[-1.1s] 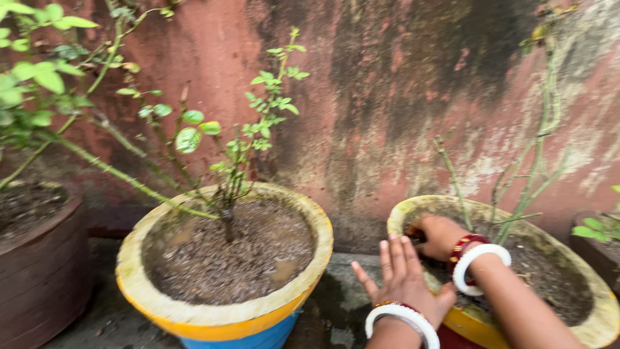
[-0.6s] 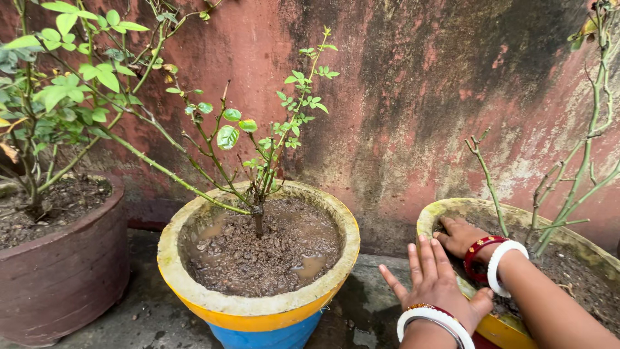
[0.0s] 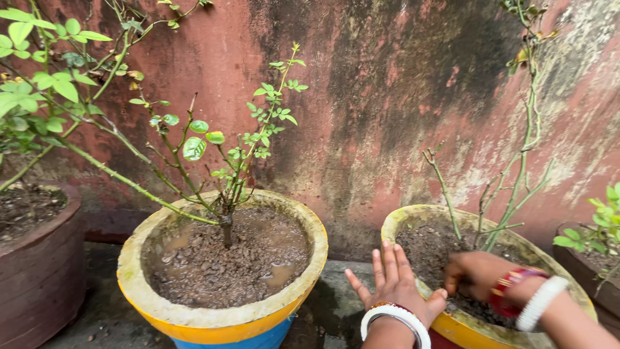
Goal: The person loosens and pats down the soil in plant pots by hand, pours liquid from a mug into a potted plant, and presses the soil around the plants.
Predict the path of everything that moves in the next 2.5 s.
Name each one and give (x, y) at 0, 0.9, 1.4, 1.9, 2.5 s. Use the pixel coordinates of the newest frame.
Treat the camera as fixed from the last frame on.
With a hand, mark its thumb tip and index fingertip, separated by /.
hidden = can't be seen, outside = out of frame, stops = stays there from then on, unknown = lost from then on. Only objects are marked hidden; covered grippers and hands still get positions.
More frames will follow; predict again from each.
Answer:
right hand: (467, 290)/(451, 285) (470, 309)/(461, 292) (489, 276)/(485, 269) (477, 292)/(472, 283) (469, 305)/(463, 290)

